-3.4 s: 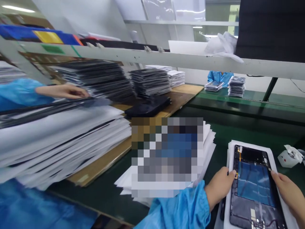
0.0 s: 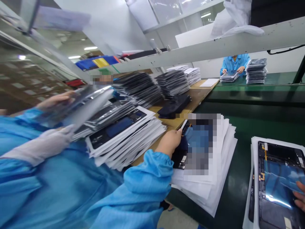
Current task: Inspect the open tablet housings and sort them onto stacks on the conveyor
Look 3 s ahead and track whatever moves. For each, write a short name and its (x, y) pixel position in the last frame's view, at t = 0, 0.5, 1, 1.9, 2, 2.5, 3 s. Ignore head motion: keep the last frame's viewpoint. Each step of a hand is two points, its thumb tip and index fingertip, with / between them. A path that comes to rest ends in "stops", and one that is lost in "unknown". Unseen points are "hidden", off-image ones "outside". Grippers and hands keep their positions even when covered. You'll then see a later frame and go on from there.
black tablet housing with white foam sheet: (196, 144) (199, 145) (204, 146) stops
black tablet housing with white foam sheet: (284, 188) (284, 188) (284, 188) (290, 185) (291, 185) (295, 191) (304, 207)

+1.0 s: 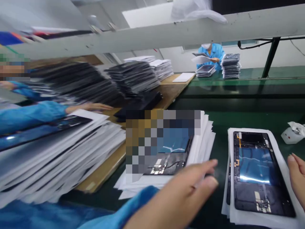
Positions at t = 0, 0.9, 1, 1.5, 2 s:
black tablet housing with white foam sheet: (258, 170) (259, 166) (259, 165) (263, 170) (267, 181)
left hand: (211, 166)/(210, 156) (238, 153)/(236, 164) (240, 148)/(239, 158) (249, 150)/(251, 154) (248, 152)/(251, 151)
right hand: (286, 159)/(286, 157) (280, 161)/(276, 160) (278, 161)/(276, 160) (277, 161)/(277, 157) outside/(279, 166)

